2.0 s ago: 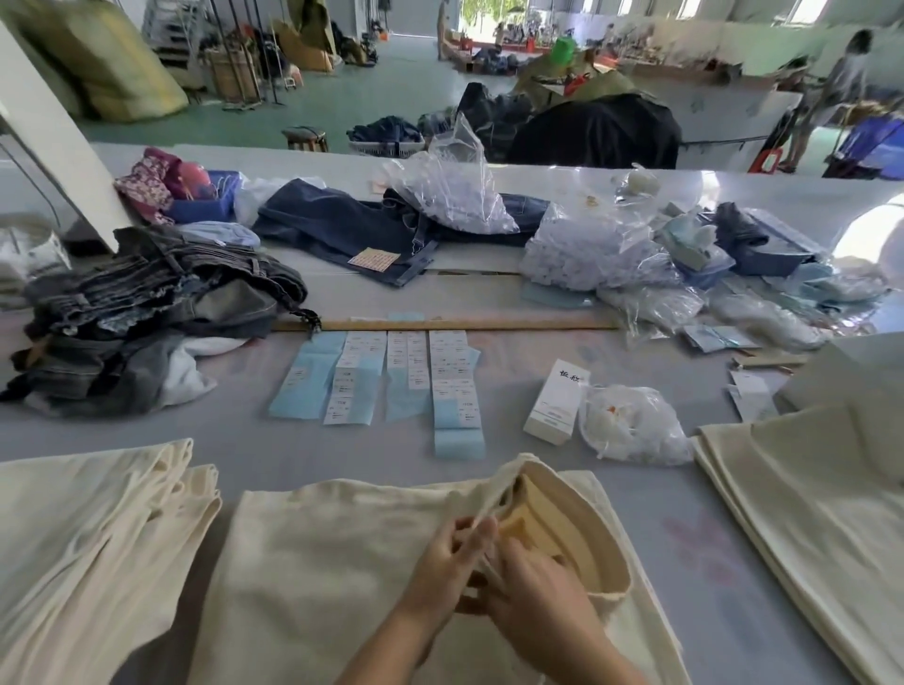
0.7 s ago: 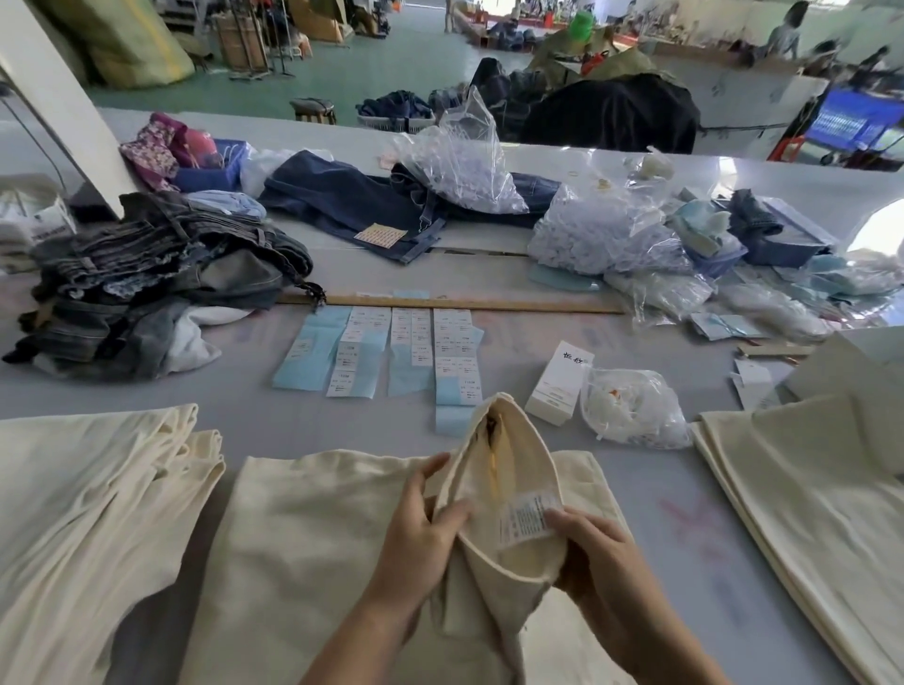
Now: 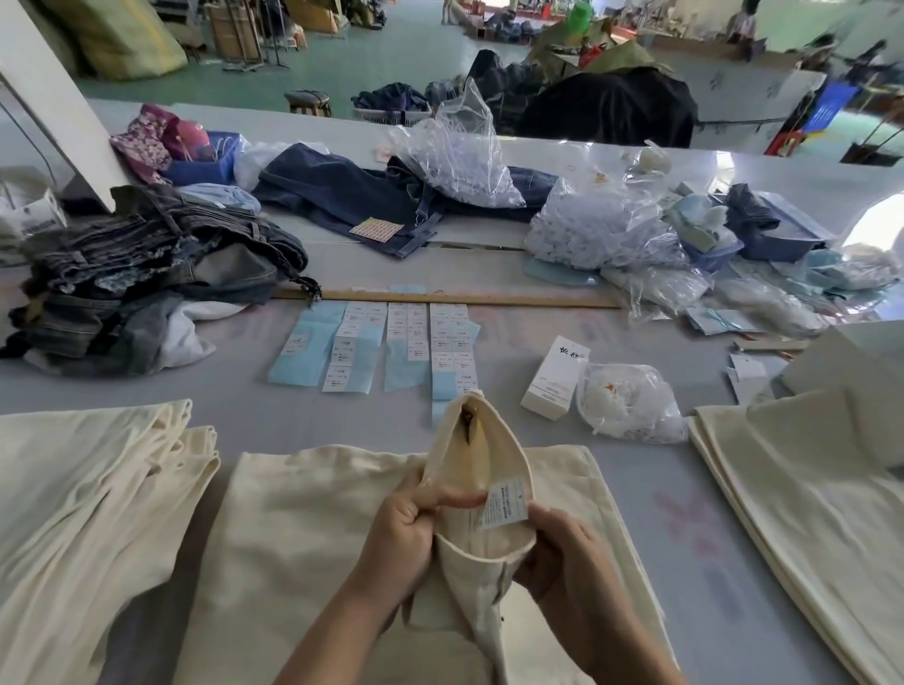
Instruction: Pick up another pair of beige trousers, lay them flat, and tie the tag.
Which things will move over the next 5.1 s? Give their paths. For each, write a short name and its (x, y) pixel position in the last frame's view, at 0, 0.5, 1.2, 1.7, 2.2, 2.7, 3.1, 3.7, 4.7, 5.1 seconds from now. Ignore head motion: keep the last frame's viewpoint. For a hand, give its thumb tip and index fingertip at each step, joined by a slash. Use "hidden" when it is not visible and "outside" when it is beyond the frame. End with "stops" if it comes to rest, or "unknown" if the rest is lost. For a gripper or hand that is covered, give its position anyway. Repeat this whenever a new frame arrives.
beige trousers: (395, 572) (406, 553) (412, 528) stops
white hang tag: (558, 371) (558, 371) (558, 371) (558, 371) (570, 371) (433, 390) (403, 425) (439, 435) stops
small white sticker: hidden hidden hidden hidden hidden hidden hidden (441, 366) (441, 366) (490, 317)
left hand: (438, 512)/(485, 499) (523, 516)/(549, 476) (450, 498)/(435, 459) (452, 498)/(437, 454) (452, 501)/(436, 457) (418, 372)/(444, 395) (394, 411)/(396, 412) (427, 415)/(432, 397) (425, 416)/(432, 402) (423, 414)/(432, 393)
right hand: (520, 512)/(478, 510) (590, 529)/(557, 516) (540, 386)/(541, 376) (565, 391)/(558, 391) (547, 384)/(560, 387) (455, 387)/(457, 384) (443, 388)/(438, 378) (440, 373)/(436, 357) (440, 362)/(442, 366) (491, 309)/(485, 314)

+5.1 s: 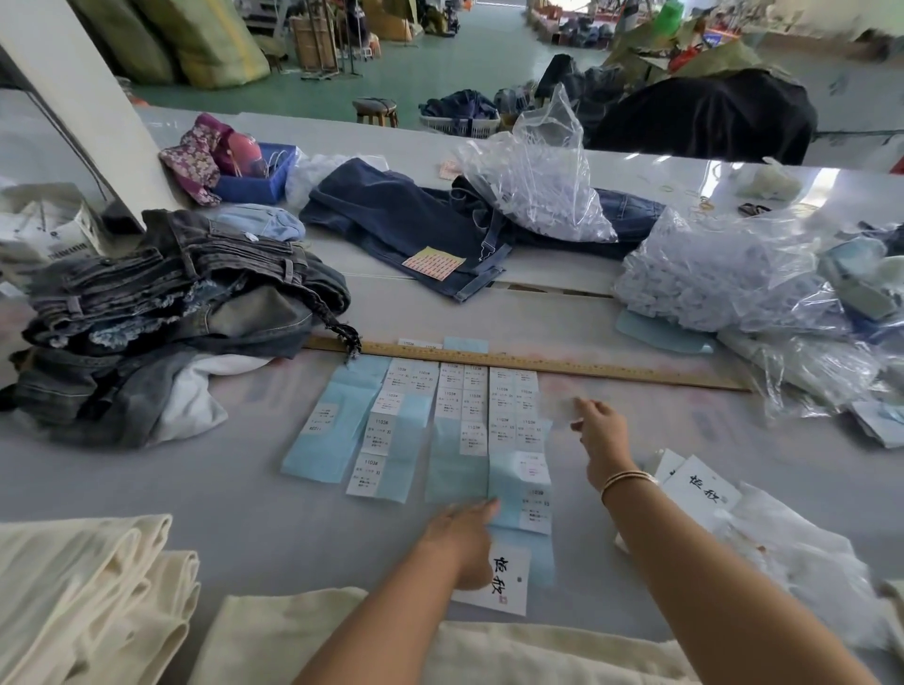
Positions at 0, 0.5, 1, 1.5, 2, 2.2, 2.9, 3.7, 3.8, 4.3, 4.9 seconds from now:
white hang tag: (496, 576) (486, 580) (523, 634) (516, 676) outside outside outside outside outside outside outside
white tag string: hidden hidden hidden hidden hidden (746, 621) outside outside outside outside outside
small white sticker: (578, 410) (499, 559) (518, 590) (509, 634) (536, 661) (539, 665) hidden hidden hidden hidden hidden
left hand: (476, 550)/(490, 508) (466, 543)/(492, 530) (497, 578)/(529, 569) (519, 627)/(520, 622) (539, 657)/(527, 625) (543, 675)/(501, 561) outside outside outside outside outside
right hand: (580, 400)/(570, 403) (533, 602)/(509, 577) (541, 646)/(527, 615) (704, 666)/(698, 661) (728, 619)/(716, 631) (737, 613)/(745, 670) (698, 624)/(705, 683) outside outside outside outside

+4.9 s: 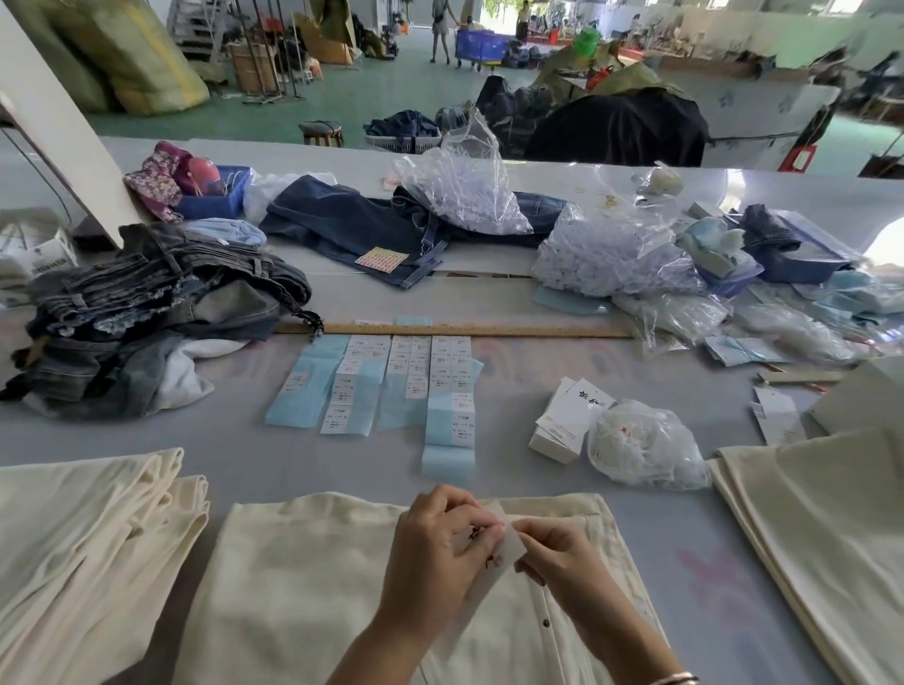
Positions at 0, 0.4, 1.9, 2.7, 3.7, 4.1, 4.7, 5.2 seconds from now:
white hang tag: (483, 568) (543, 594) outside outside hidden hidden hidden hidden
white tag string: (506, 525) (560, 540) (626, 678) (614, 660) (642, 618) stops
left hand: (501, 527)/(500, 522) (532, 540)/(528, 549) (629, 661)/(625, 672) (610, 638)/(605, 653) (639, 621)/(636, 616) stops
right hand: (502, 536)/(486, 555) (594, 544)/(581, 517) (635, 683)/outside (620, 666)/outside (650, 612)/(625, 594) (647, 609)/(627, 593) (642, 611)/(621, 596) (640, 608)/(617, 593)

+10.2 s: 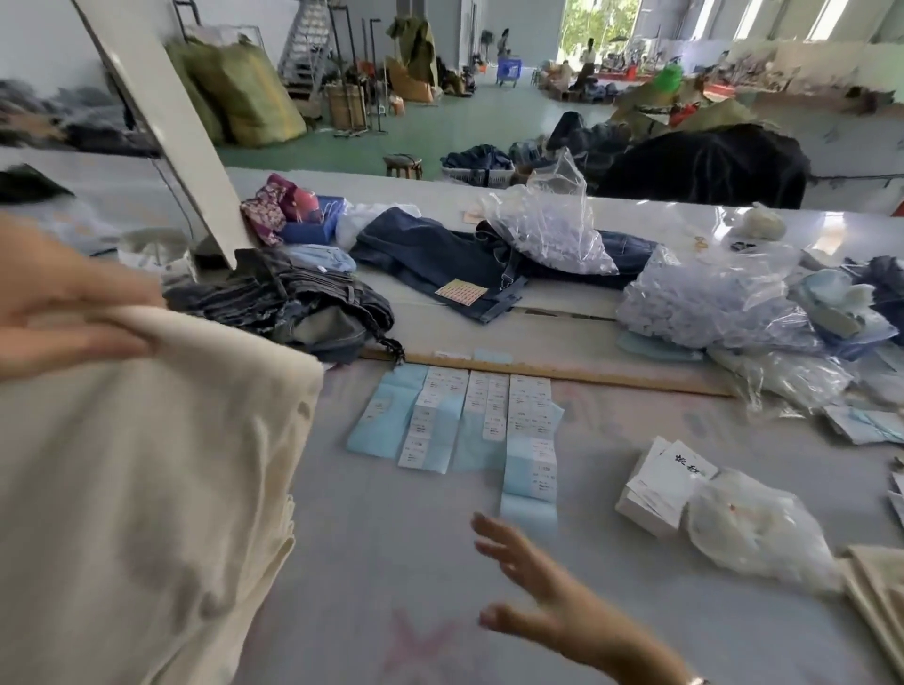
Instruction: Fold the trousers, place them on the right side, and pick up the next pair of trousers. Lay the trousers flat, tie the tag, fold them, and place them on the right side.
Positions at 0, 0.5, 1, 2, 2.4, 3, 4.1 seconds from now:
beige trousers: hidden hidden hidden (513, 667) (499, 676) (499, 682) outside

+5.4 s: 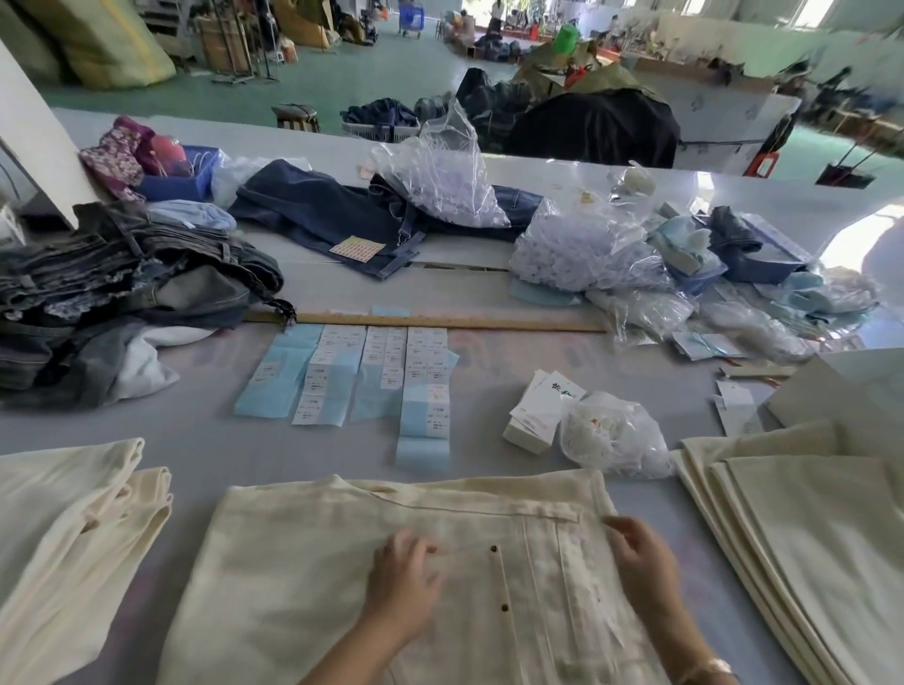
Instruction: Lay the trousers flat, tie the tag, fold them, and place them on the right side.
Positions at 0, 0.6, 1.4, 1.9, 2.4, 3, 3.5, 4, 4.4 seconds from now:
beige trousers: (417, 586) (412, 562) stops
white hang tag: (548, 405) (544, 392) (511, 367) (402, 435) (420, 447) (423, 446) (420, 430) (400, 420) (408, 451)
small white sticker: (438, 425) (438, 425) (438, 425) (438, 425) (438, 425) (434, 422) (499, 351) (410, 417) (416, 456)
left hand: (437, 565)/(433, 528) (412, 608)/(399, 514) (406, 499)/(407, 494) (396, 438)/(395, 442) (406, 450)/(414, 425) (409, 453)/(414, 440) (410, 436)/(403, 423) (393, 434)/(414, 425) (410, 453)/(429, 452)
right hand: (599, 533)/(592, 524) (522, 421)/(526, 423) (520, 385)/(524, 392) (431, 409)/(424, 403) (431, 412)/(427, 397) (429, 404)/(426, 404) (506, 339)/(498, 342) (416, 439)/(411, 439) (413, 499)/(405, 475)

